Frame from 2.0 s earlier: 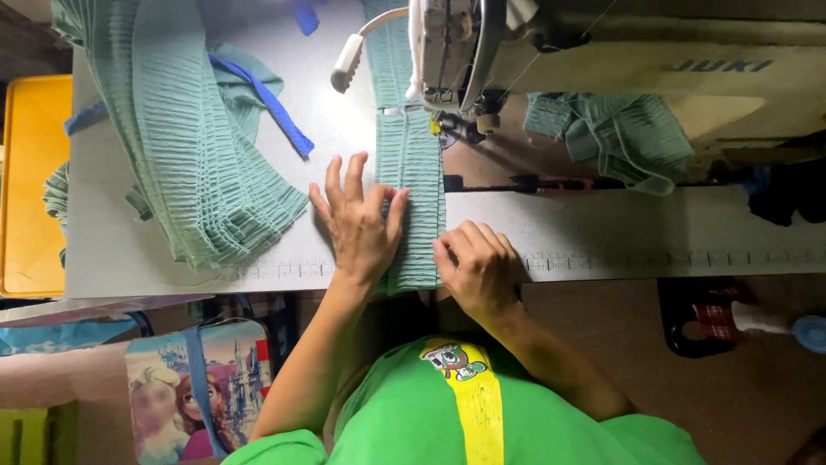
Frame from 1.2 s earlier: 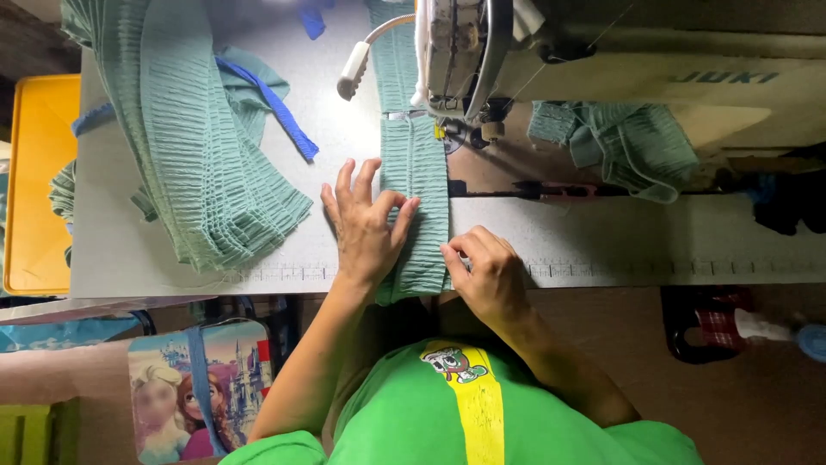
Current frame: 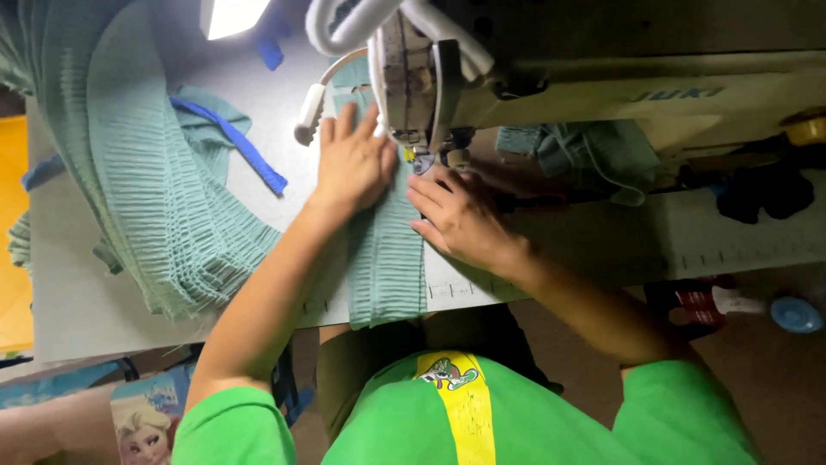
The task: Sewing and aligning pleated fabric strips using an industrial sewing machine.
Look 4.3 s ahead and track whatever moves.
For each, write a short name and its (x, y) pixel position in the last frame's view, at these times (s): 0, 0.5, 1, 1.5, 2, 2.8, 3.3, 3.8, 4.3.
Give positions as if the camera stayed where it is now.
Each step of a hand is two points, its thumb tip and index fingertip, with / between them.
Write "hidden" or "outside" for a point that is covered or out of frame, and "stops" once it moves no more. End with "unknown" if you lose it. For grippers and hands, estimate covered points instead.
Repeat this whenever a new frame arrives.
pleated teal fabric strip: (388, 226) (379, 220) (382, 218) (390, 222) (383, 214) (381, 260) (390, 282) (392, 314) (393, 327)
left hand: (393, 147)/(393, 117) (401, 267)/(396, 268) (400, 264)/(392, 269) (390, 155)/(396, 125) (382, 336)/(393, 326) (402, 412)/(409, 391) (418, 430)/(430, 431) (418, 454)/(431, 460) outside
right hand: (410, 224)/(407, 192) (427, 279)/(428, 271) (412, 275)/(415, 240) (409, 239)/(414, 200) (433, 338)/(436, 318) (420, 341)/(418, 321) (429, 421)/(439, 418) (433, 445)/(439, 439) (439, 454)/(445, 452)

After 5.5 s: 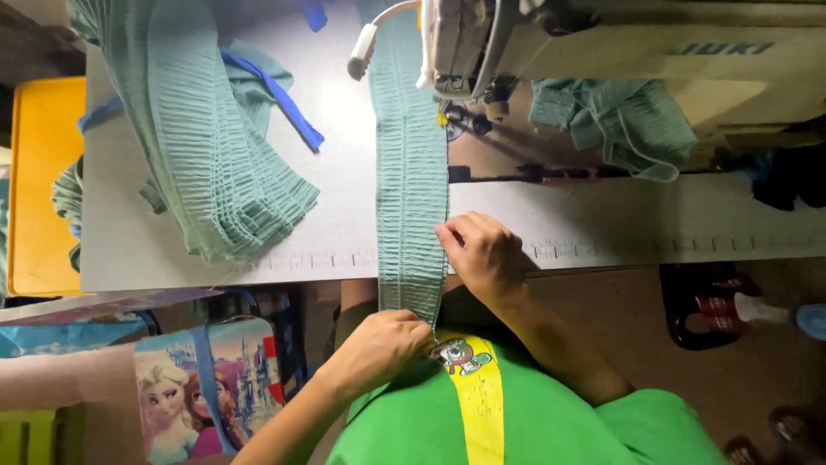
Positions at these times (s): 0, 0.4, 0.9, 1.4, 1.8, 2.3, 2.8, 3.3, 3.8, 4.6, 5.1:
pleated teal fabric strip: (412, 174) (411, 169) (408, 123) (407, 108) (416, 144) (410, 121) (405, 100) (406, 85) (403, 76) (402, 55) (402, 55)
pleated teal fabric strip: (196, 123) (196, 123) (196, 123) (196, 123) (196, 123) (196, 123) (196, 123) (196, 123) (196, 123) (196, 123) (215, 138)
left hand: (426, 342)/(410, 354) (423, 329)/(407, 337) (435, 179)/(425, 175) (436, 184)/(429, 185) (444, 278)/(445, 277) (433, 194)/(426, 192) (448, 180)/(438, 177) (438, 166)/(435, 166) (429, 163)/(438, 149) (200, 191)/(170, 185) (199, 209)/(188, 218)
right hand: (439, 230)/(451, 238) (443, 228)/(451, 232) (443, 214)/(443, 190) (445, 164)/(445, 146) (443, 216)/(454, 216) (443, 211)/(442, 188) (446, 170)/(442, 152) (441, 194)/(436, 190) (454, 156)/(440, 146) unknown

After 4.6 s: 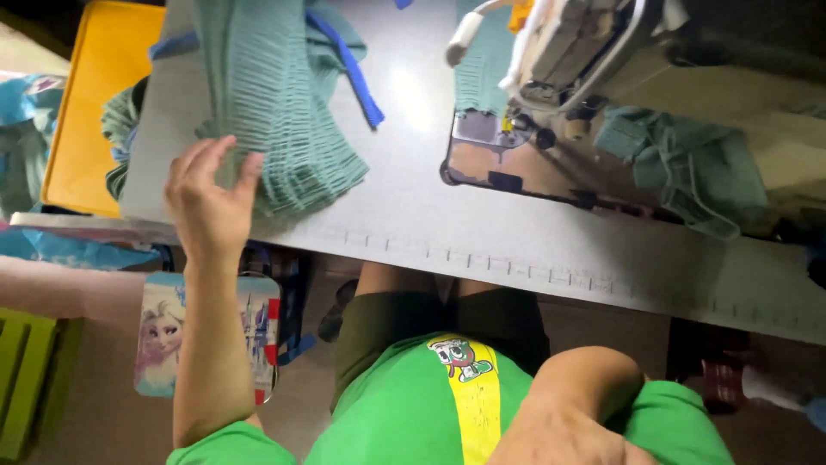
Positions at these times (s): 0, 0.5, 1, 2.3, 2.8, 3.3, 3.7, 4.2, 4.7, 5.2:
pleated teal fabric strip: (277, 90) (277, 100) (264, 98) (260, 79) (256, 111) (400, 278) (475, 251) (459, 240) (459, 236) (464, 243)
left hand: (260, 153)/(231, 140) (250, 169)/(236, 175) (244, 164)/(217, 158) (247, 187)/(206, 163) (243, 198)/(196, 193) (353, 207)/(427, 232) (501, 162)/(506, 152) (480, 206)/(488, 204) (506, 173)/(504, 167) (503, 184)/(506, 173)

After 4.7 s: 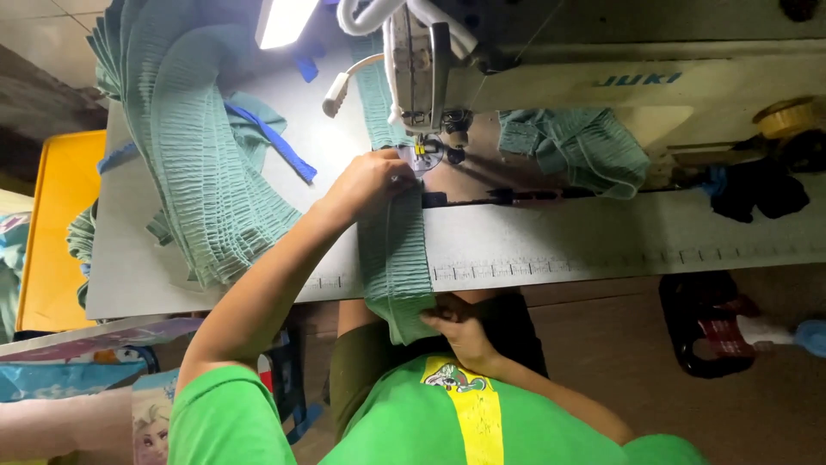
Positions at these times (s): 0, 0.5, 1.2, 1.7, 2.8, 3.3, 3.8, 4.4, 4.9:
pleated teal fabric strip: (395, 252) (399, 256) (396, 247) (395, 246) (396, 246) (396, 231) (398, 226) (402, 218) (403, 218)
left hand: (412, 186)/(410, 181) (409, 195)/(409, 185) (396, 186)/(389, 181) (393, 180)/(395, 171) (382, 157)/(382, 159) (384, 154)/(370, 156) (410, 170)/(413, 163) (414, 162)/(415, 157) (411, 154)/(403, 130)
right hand: (425, 324)/(434, 320) (420, 317)/(432, 321) (420, 325)/(435, 329) (427, 326)/(437, 329) (434, 319)/(440, 329) (404, 232)/(409, 220) (406, 236)/(410, 176) (410, 223)/(417, 168) (414, 218)/(420, 166)

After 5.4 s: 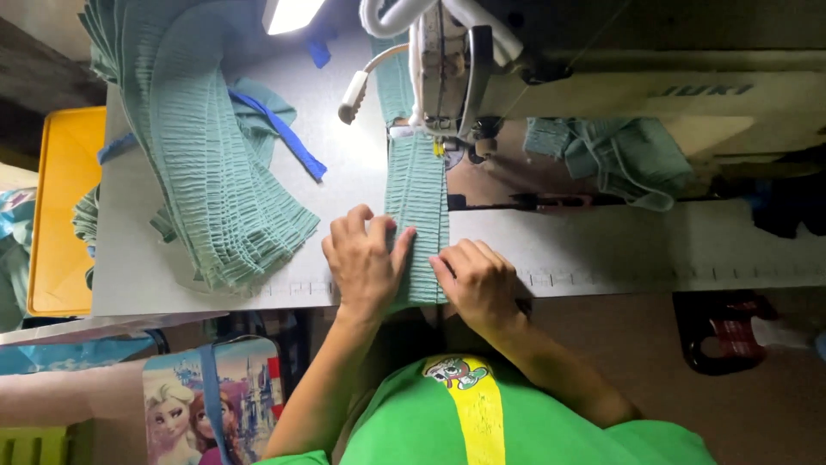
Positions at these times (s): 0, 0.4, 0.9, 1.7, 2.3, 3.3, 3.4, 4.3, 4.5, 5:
pleated teal fabric strip: (419, 222) (422, 230) (430, 236) (427, 237) (423, 237) (412, 208) (412, 210) (409, 207) (405, 189) (414, 190)
left hand: (411, 232)/(388, 231) (411, 215)/(406, 217) (441, 254)/(421, 211) (424, 205)/(417, 188) (411, 205)/(417, 196) (417, 111)/(421, 87) (407, 108)/(410, 75) (418, 177)/(420, 164) (431, 191)/(432, 162) (419, 93)/(414, 62)
right hand: (430, 262)/(444, 263) (453, 246)/(455, 230) (430, 319)/(420, 307) (431, 322)/(427, 327) (430, 338)/(445, 335) (433, 205)/(434, 162) (430, 203)/(433, 168) (429, 263)/(431, 217) (428, 256)/(435, 211) (448, 202)/(438, 156)

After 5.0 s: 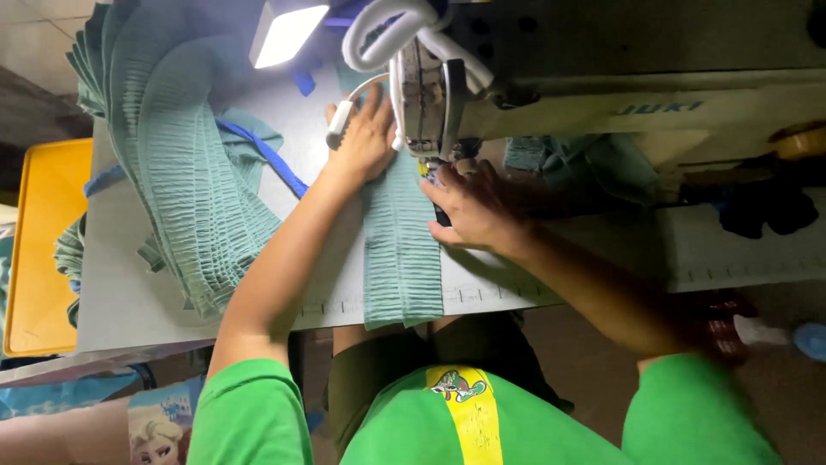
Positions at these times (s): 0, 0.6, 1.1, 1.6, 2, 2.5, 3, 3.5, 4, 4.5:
pleated teal fabric strip: (400, 213) (395, 211) (400, 236) (406, 262) (399, 258) (398, 263) (395, 264) (381, 240) (375, 228) (374, 225)
left hand: (400, 122)/(394, 93) (414, 333)/(423, 330) (431, 387)/(440, 373) (376, 400)/(382, 393) (428, 391)/(433, 393) (425, 401)/(434, 406) (435, 410)/(437, 409) (332, 389)/(338, 384) (231, 287)/(236, 275) (255, 330)/(267, 321)
right hand: (433, 223)/(421, 180) (414, 318)/(421, 317) (437, 343)/(439, 340) (451, 401)/(453, 392) (436, 378)/(445, 361) (444, 395)/(454, 369) (440, 396)/(446, 371) (364, 363)/(362, 354) (388, 263)/(383, 264) (391, 235)/(384, 226)

